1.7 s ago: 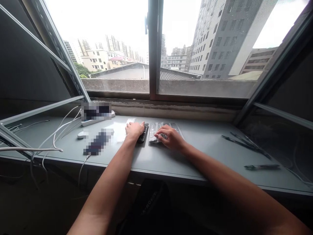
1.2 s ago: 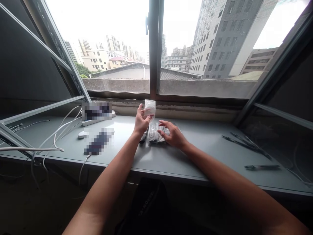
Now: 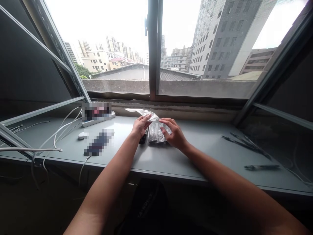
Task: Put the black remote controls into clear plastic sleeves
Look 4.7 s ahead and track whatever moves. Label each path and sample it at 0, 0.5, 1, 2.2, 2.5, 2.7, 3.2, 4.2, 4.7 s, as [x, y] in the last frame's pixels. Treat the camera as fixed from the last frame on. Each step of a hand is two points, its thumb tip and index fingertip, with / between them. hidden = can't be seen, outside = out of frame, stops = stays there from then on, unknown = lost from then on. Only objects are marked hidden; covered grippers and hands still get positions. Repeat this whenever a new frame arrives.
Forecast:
clear plastic sleeve: [144, 114] [149, 118] [150, 118] [152, 119] [148, 118] stops
left hand: [151, 115]/[148, 115] [152, 113]/[154, 116] [147, 112]/[152, 111] [147, 111]/[151, 108] [143, 110]/[145, 108] [140, 110]/[143, 107] [140, 110]/[142, 108] stops
right hand: [162, 128]/[157, 121] [159, 132]/[154, 125] [158, 133]/[155, 122] [156, 135]/[153, 121] stops

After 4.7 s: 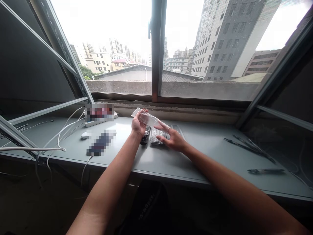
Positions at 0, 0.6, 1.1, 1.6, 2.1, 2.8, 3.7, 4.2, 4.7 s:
left hand: [140, 112]/[143, 109] [139, 112]/[143, 109] [139, 112]/[143, 109] [139, 112]/[144, 109] [137, 112]/[144, 110] [134, 114]/[140, 111] [131, 115]/[136, 112] [154, 114]/[157, 113] [155, 114]/[157, 116]
right hand: [158, 137]/[157, 118] [158, 137]/[158, 117] [158, 137]/[157, 119] [158, 138]/[157, 118] [158, 138]/[157, 119] [158, 137]/[154, 125] [158, 138]/[153, 126] [170, 120]/[156, 119] [172, 119]/[156, 120]

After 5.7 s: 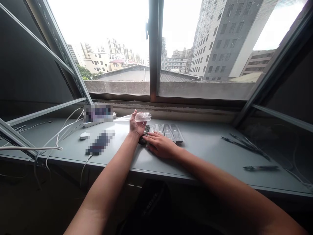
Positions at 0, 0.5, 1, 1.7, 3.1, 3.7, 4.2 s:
clear plastic sleeve: [138, 117] [135, 116] [135, 117] [130, 116] [140, 118] [140, 119] [137, 117]
black remote control: [144, 136] [142, 141] [143, 142] [147, 137] [173, 122] [171, 121] [167, 126]
left hand: [136, 111]/[138, 112] [133, 110]/[134, 112] [133, 110]/[134, 112] [125, 109]/[129, 111] [137, 111]/[139, 114] [137, 111]/[139, 114] [134, 111]/[137, 114]
right hand: [148, 147]/[141, 139] [144, 153]/[137, 144] [145, 152]/[141, 155] [151, 139]/[150, 142] [173, 118]/[168, 120] [172, 119]/[169, 120] [164, 126]/[165, 123]

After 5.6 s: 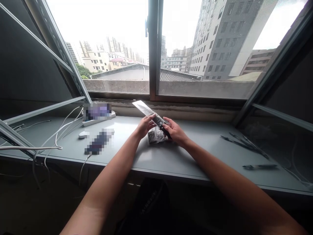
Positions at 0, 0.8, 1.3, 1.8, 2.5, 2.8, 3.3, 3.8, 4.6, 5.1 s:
clear plastic sleeve: [147, 112] [149, 109] [146, 114] [145, 114] [155, 115] [149, 119] [153, 119] [153, 122] [154, 127] [153, 127]
black remote control: [161, 124] [157, 117] [156, 122] [154, 122] [158, 122] [153, 124] [155, 122] [153, 122] [153, 125] [152, 125]
left hand: [156, 115]/[156, 115] [159, 119]/[160, 118] [147, 111]/[149, 110] [146, 111]/[147, 110] [157, 116]/[161, 115] [146, 112]/[150, 109] [151, 113]/[155, 111] [148, 113]/[151, 110] [147, 114]/[146, 110] [144, 113]/[146, 109]
right hand: [162, 125]/[162, 118] [161, 127]/[163, 118] [158, 129]/[161, 120] [158, 130]/[157, 123] [158, 134]/[158, 121] [156, 138]/[156, 130] [156, 135]/[155, 124] [157, 135]/[155, 123] [159, 136]/[155, 124] [160, 139]/[153, 133]

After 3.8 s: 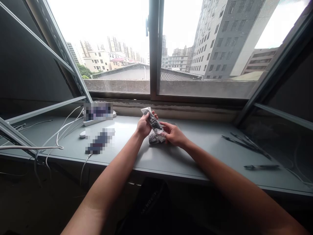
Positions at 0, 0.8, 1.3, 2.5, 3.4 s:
black remote control: [154, 122] [153, 125] [152, 125] [147, 118] [157, 123]
left hand: [149, 113]/[152, 110] [147, 113]/[147, 109] [145, 112]/[147, 109] [140, 112]/[143, 108] [158, 113]/[157, 119]
right hand: [157, 134]/[155, 123] [159, 136]/[156, 124] [160, 139]/[154, 133] [169, 120]/[164, 119] [160, 135]/[157, 131]

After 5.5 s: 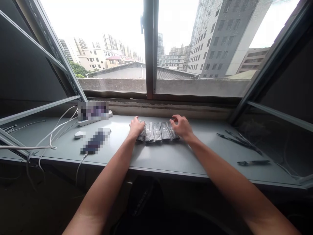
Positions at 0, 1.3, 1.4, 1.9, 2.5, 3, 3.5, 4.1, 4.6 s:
black remote control: [174, 132] [166, 127] [162, 130] [157, 127] [160, 130] [159, 127] [162, 130] [169, 125] [165, 131]
clear plastic sleeve: [173, 130] [165, 126] [161, 128] [158, 128] [159, 130] [154, 121] [154, 119] [140, 113] [145, 116]
left hand: [146, 123]/[142, 119] [162, 119]/[161, 124] [162, 118]/[159, 124] [149, 110]/[151, 115] [154, 113]/[155, 117] [151, 111]/[151, 116] [153, 112]/[153, 118] [130, 111]/[133, 112] [142, 112]/[143, 114]
right hand: [171, 120]/[171, 118] [167, 119]/[167, 115] [163, 121]/[164, 115] [156, 133]/[156, 134] [157, 132]/[158, 133] [157, 130]/[158, 131] [158, 127]/[158, 130] [162, 121]/[163, 125] [159, 131]/[153, 129]

